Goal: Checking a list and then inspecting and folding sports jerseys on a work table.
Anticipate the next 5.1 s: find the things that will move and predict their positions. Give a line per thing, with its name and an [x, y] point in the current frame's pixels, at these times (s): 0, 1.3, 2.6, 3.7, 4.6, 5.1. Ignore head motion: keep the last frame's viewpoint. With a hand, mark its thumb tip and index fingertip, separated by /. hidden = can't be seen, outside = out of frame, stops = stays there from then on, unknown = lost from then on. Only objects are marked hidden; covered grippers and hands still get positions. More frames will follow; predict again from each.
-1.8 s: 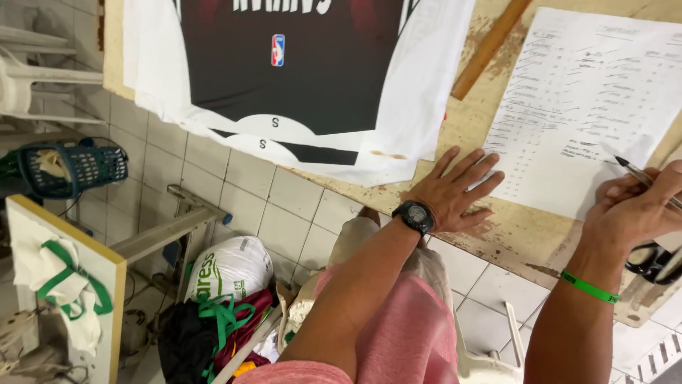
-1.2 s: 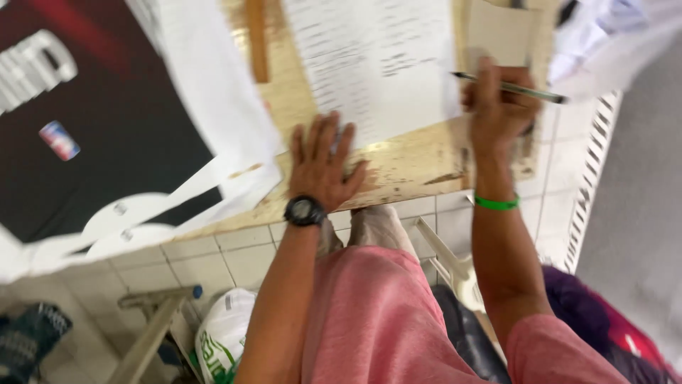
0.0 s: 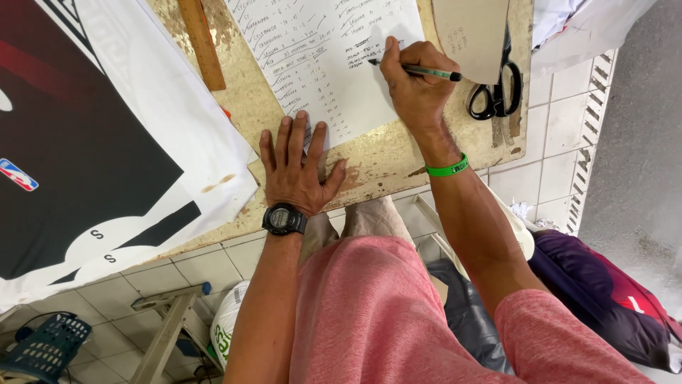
black ballpoint pen: [416, 69] [412, 68] [427, 51] [417, 69] [432, 64] [426, 67]
right hand: [387, 42]/[399, 69] [381, 43]/[394, 69] [403, 24]/[413, 50] [389, 42]/[400, 68] [406, 40]/[413, 64] [398, 41]/[407, 65]

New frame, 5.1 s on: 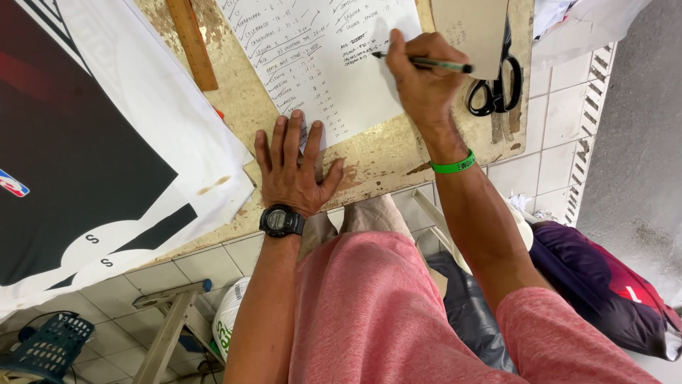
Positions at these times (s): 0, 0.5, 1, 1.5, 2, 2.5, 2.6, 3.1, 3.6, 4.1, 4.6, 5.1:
black ballpoint pen: [423, 62] [422, 64] [422, 60] [424, 60] [424, 63] [423, 62] [424, 60] [443, 58] [396, 132] [288, 195] [237, 156] [213, 163]
black and red printed jersey panel: [69, 144] [69, 144] [69, 144] [69, 144] [69, 144] [69, 144] [69, 144] [69, 144] [69, 144] [69, 144] [91, 148] outside
left hand: [341, 158]/[318, 125] [342, 159]/[319, 125] [341, 158]/[318, 125] [342, 158]/[319, 125] [342, 157]/[319, 124] [342, 157]/[319, 124] [342, 157]/[319, 124] [343, 157]/[321, 123] [342, 160]/[318, 126] [149, 242]/[128, 239] [30, 282]/[25, 284] outside
right hand: [394, 35]/[403, 60] [394, 35]/[405, 62] [394, 34]/[406, 59] [395, 34]/[406, 62] [398, 33]/[409, 62] [398, 31]/[408, 60] [398, 31]/[408, 60] [419, 30]/[423, 54] [382, 126]/[371, 99] [259, 202]/[250, 202] [226, 164]/[221, 166] [223, 153]/[201, 157]

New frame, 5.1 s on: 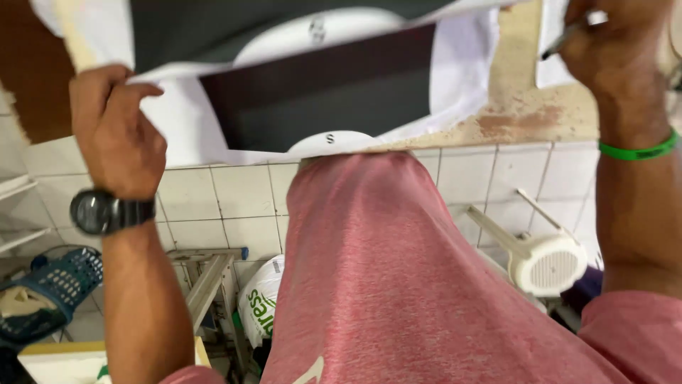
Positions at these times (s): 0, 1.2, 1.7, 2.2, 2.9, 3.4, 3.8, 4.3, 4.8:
black ballpoint pen: [570, 34] hidden hidden hidden [559, 60] [548, 24] [545, 7] hidden hidden
black and red printed jersey panel: [288, 19] [310, 51] outside outside [444, 24] [444, 24] [444, 24] [444, 24] hidden
left hand: [112, 109]/[152, 90] [253, 153]/[242, 149] unknown

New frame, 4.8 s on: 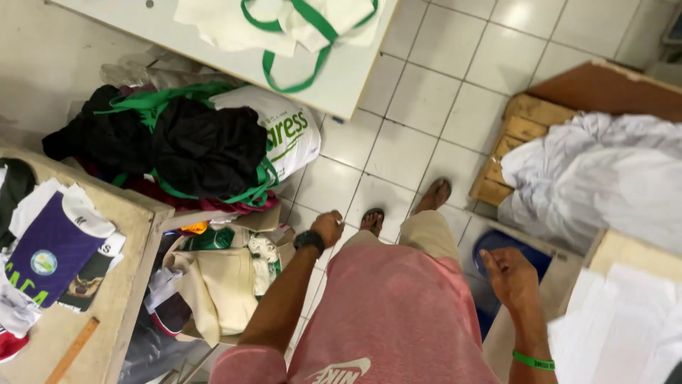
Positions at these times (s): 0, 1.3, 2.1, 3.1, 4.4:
left hand: [345, 223]/[342, 218] outside outside outside outside
right hand: [484, 248]/[494, 253] outside outside outside outside

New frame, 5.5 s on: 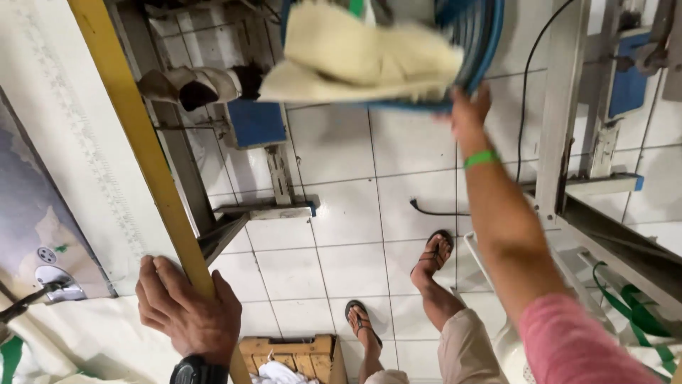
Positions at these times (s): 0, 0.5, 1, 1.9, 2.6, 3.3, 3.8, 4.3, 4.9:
blue plastic basket with fabric: [389, 48] [356, 8] stops
white plastic stool: [522, 336] [522, 336] [522, 336] [522, 336] [522, 336] [569, 356] [475, 310] [427, 170] [424, 175]
left hand: [209, 272]/[157, 263] [216, 278]/[168, 264] [218, 263]/[167, 237] outside outside outside outside unknown
right hand: [451, 93]/[471, 79] [394, 272]/[392, 270] outside outside outside [536, 358]/[582, 351] [437, 320]/[489, 287] [403, 238]/[423, 200] outside

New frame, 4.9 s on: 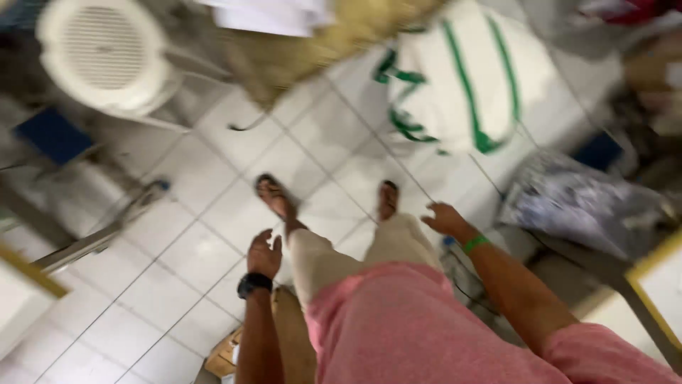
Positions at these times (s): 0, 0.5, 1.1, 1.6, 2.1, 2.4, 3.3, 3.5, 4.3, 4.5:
stack of white tote bags with green straps: [464, 80] [464, 80] [459, 67] [454, 67] [361, 156] [292, 162] [244, 150] stops
left hand: [281, 237]/[271, 232] [403, 185]/[388, 186] [400, 99]/[384, 114] [404, 97]/[401, 107] [341, 208]/[327, 203] [270, 218]/[262, 213] [232, 256]/[242, 264] [307, 307]/[313, 307] outside outside
right hand: [421, 219]/[430, 208] [500, 220]/[504, 217] [528, 70]/[523, 61] [504, 66]/[504, 78] [404, 127]/[410, 119] [328, 132]/[336, 128] [323, 114]/[340, 120] [379, 149]/[390, 147] [202, 297]/[204, 281] [229, 267]/[235, 250]

